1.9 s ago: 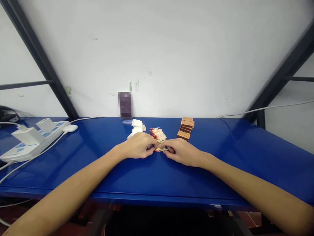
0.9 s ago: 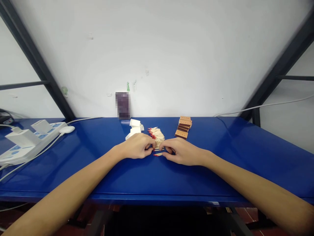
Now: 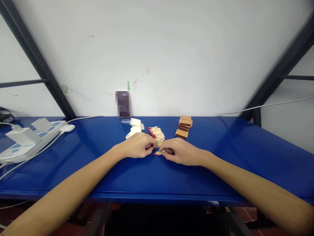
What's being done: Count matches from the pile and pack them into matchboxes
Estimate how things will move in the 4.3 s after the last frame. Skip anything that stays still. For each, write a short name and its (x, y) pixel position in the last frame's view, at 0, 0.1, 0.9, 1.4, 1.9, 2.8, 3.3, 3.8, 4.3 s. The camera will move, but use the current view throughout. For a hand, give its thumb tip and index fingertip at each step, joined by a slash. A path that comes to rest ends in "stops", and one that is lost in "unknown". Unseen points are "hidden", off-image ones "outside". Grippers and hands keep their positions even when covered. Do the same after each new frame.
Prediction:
left hand: (149, 149)/(151, 152) (149, 149)/(151, 151) (149, 149)/(153, 149) (152, 153)/(155, 150) (154, 152)/(155, 151) (149, 147)/(152, 148) (149, 146)/(153, 148) (150, 147)/(154, 149) (156, 150)/(155, 149)
right hand: (164, 153)/(161, 155) (164, 153)/(161, 156) (162, 154)/(163, 155) (163, 151)/(164, 154) (161, 154)/(164, 155) (161, 153)/(156, 149) stops

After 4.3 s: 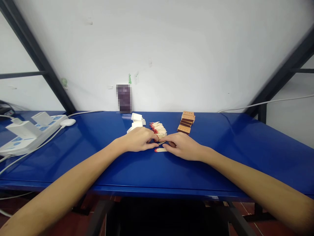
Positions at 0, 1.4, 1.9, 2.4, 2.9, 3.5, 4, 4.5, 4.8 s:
left hand: (157, 145)/(156, 144) (151, 144)/(156, 143) stops
right hand: (166, 145)/(156, 144) (164, 143)/(161, 146) (163, 144)/(160, 145) (165, 144)/(158, 144) (165, 143)/(159, 144) (164, 144)/(159, 145) (164, 144)/(159, 145) (166, 144)/(162, 145) (167, 145)/(162, 146)

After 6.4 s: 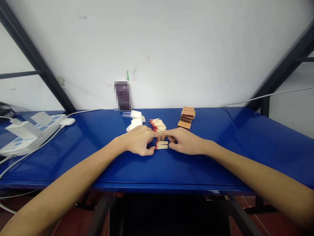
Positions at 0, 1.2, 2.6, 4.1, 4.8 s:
left hand: (152, 148)/(155, 145) (152, 132)/(153, 134) (151, 137)/(154, 139) (151, 138)/(156, 139) (152, 139)/(160, 140)
right hand: (172, 143)/(165, 144) (164, 150)/(165, 146) (169, 140)/(159, 138) (167, 139)/(160, 139) (167, 139)/(163, 142)

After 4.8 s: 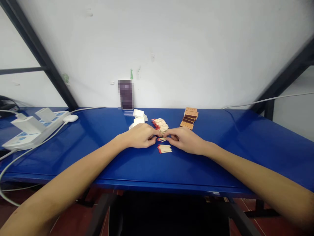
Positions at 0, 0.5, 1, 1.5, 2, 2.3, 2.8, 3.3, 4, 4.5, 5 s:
left hand: (154, 138)/(162, 139) (154, 138)/(160, 139) (155, 141)/(160, 141) (154, 142)/(159, 142) (156, 141)/(157, 142) (156, 141)/(156, 143) (156, 141)/(157, 143) (155, 141)/(161, 139) (156, 141)/(161, 140) (155, 140)/(159, 140) (155, 138)/(157, 140)

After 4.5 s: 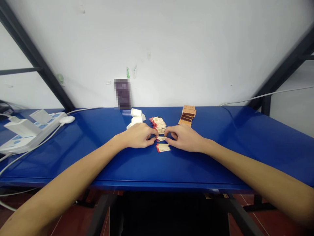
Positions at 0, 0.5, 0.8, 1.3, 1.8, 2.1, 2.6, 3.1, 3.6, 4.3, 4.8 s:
left hand: (153, 139)/(157, 139) (153, 137)/(155, 139) (151, 133)/(155, 135) (152, 135)/(158, 133) (152, 133)/(158, 131) (153, 133)/(158, 131) (151, 134)/(155, 134) stops
right hand: (167, 139)/(167, 140) (165, 139)/(166, 140) (165, 139)/(167, 141) (165, 135)/(161, 135) (167, 133)/(160, 131) (165, 134)/(161, 134) (164, 134)/(162, 136) (164, 134)/(163, 137) (164, 135)/(164, 137) (164, 135)/(159, 132) (165, 135)/(162, 134)

